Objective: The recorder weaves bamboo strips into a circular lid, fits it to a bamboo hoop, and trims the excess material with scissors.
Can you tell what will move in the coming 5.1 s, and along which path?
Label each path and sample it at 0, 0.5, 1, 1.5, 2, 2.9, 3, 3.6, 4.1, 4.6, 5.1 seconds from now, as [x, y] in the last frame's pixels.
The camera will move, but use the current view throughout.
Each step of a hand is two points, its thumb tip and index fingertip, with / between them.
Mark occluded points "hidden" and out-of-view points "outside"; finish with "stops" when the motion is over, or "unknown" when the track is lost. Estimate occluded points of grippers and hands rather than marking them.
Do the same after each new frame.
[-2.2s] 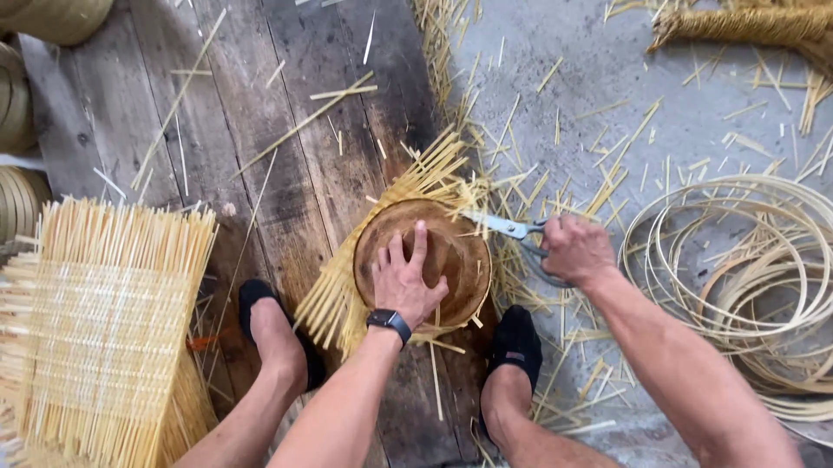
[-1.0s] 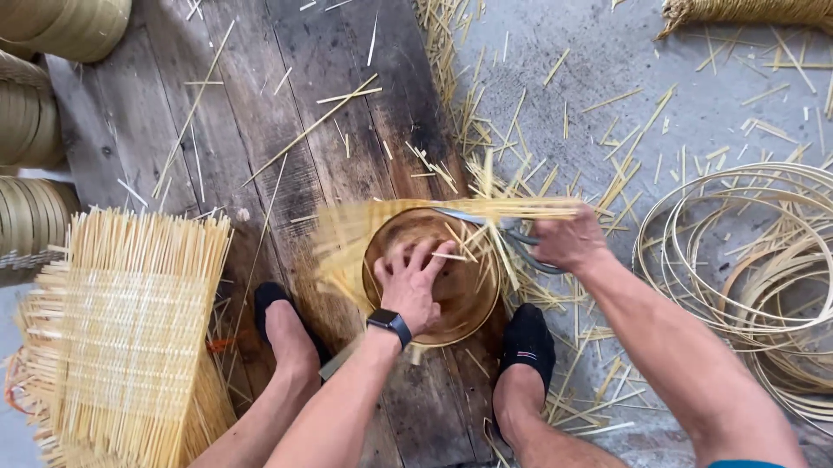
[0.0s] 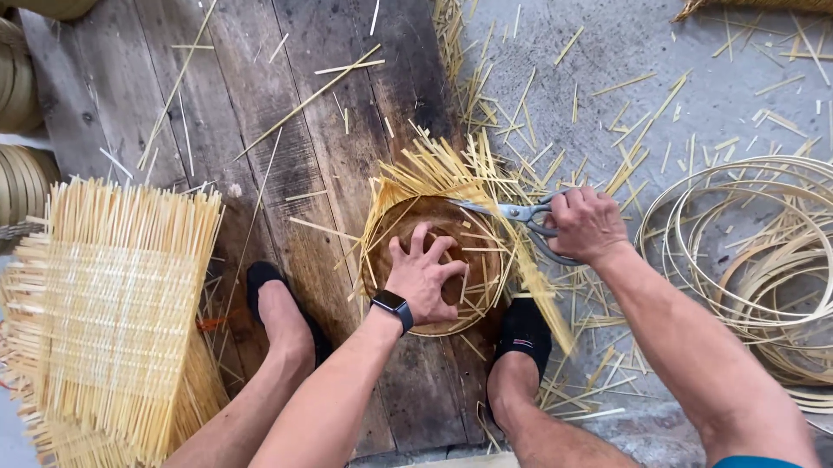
metal scissors: [521, 213] [524, 213] [515, 213] [510, 210] [486, 212] [503, 221] [503, 222] [629, 319] [597, 175] [591, 188] [591, 188]
round wooden mold: [433, 265] [433, 263] [443, 272] [439, 274] [432, 272] [433, 278] [435, 279] [427, 274] [435, 275] [444, 277] [453, 274]
round woven bamboo lid: [433, 266] [433, 265] [443, 273] [439, 275] [432, 274] [433, 279] [435, 280] [427, 277] [435, 276] [444, 279] [453, 275]
fringed bamboo offcut: [492, 208] [508, 209] [517, 222] [514, 235] [512, 237] [519, 234] [518, 233] [604, 55] stops
left hand: [451, 315]/[461, 271] [467, 284]/[397, 232] [460, 304]/[427, 229] [445, 309]/[446, 231] [437, 306]/[451, 242] [428, 326]/[469, 271] [429, 326]/[469, 272] [459, 290]/[398, 240] [423, 209]/[416, 203] [466, 208]/[455, 203] [392, 254]/[386, 248]
right hand: [550, 219]/[564, 215] [552, 223]/[564, 210] [543, 214]/[552, 206] [522, 220]/[545, 203] [524, 215]/[538, 209] [545, 237]/[549, 219] [555, 226]/[549, 215] [646, 345]/[653, 329] [592, 213]/[629, 192] [505, 259]/[515, 260] [514, 280]/[516, 275]

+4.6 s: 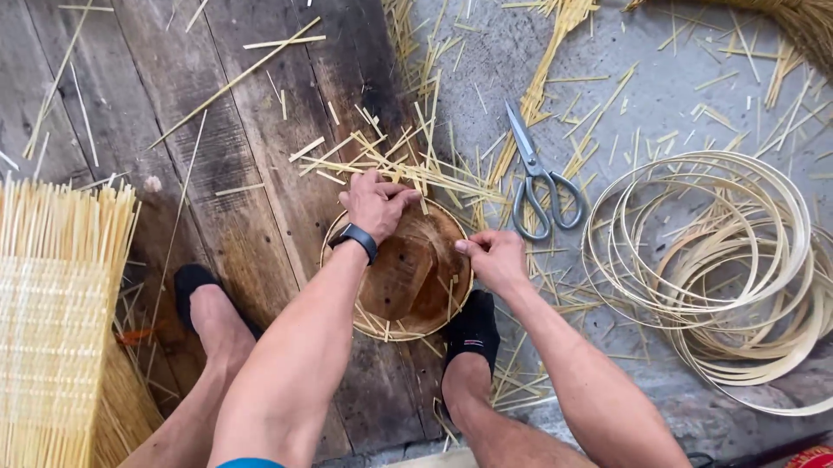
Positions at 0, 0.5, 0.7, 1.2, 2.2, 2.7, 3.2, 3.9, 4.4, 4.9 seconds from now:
round wooden mold: [397, 266] [407, 263] [407, 257] [390, 242] [413, 259] [408, 283] [497, 268] [429, 280] [387, 270] [389, 258]
round woven bamboo lid: [397, 269] [407, 265] [407, 258] [390, 243] [397, 244] [361, 270] [350, 266] hidden hidden hidden
square woven bamboo mat: [39, 331] [39, 331] [39, 331] [39, 331] [39, 331] [39, 331] [39, 331] [39, 331] [13, 365] outside
left hand: [419, 195]/[407, 190] [341, 244]/[335, 238] [340, 235]/[331, 233] [354, 288]/[363, 284] [367, 333]/[347, 293] [304, 258]/[320, 241] [345, 330]/[357, 328] [354, 262]/[365, 260] [151, 352]/[88, 354] outside
right hand: [458, 247]/[469, 247] [467, 268]/[469, 263] [467, 262]/[477, 255] [455, 264]/[454, 268] [425, 265]/[421, 241] [422, 290]/[426, 256] [529, 286]/[514, 253] [496, 258]/[457, 248] [454, 275]/[443, 265] [481, 277]/[468, 271]

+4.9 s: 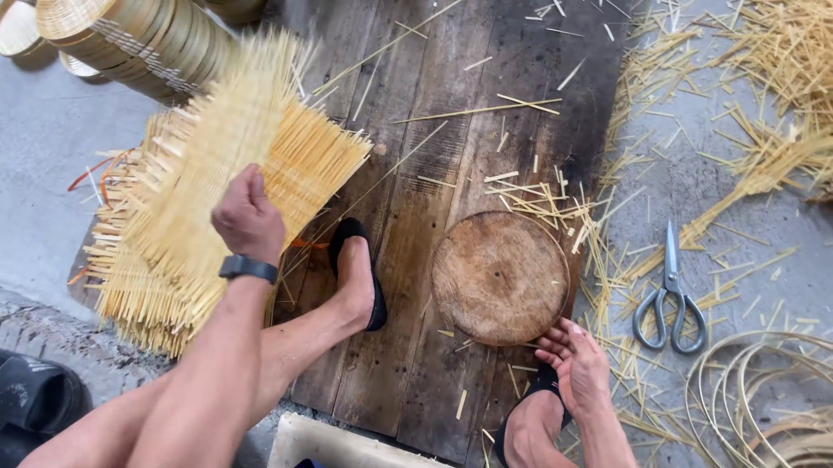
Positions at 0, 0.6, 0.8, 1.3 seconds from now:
square woven bamboo mat: [215, 169] [492, 254] [494, 262] [500, 251]
left hand: [254, 173]/[254, 163] [473, 354]/[485, 324] [458, 293]/[434, 248] [467, 292]/[441, 248]
right hand: [575, 327]/[559, 320] [598, 308]/[576, 303] [600, 327]/[586, 320] [535, 296]/[562, 276]

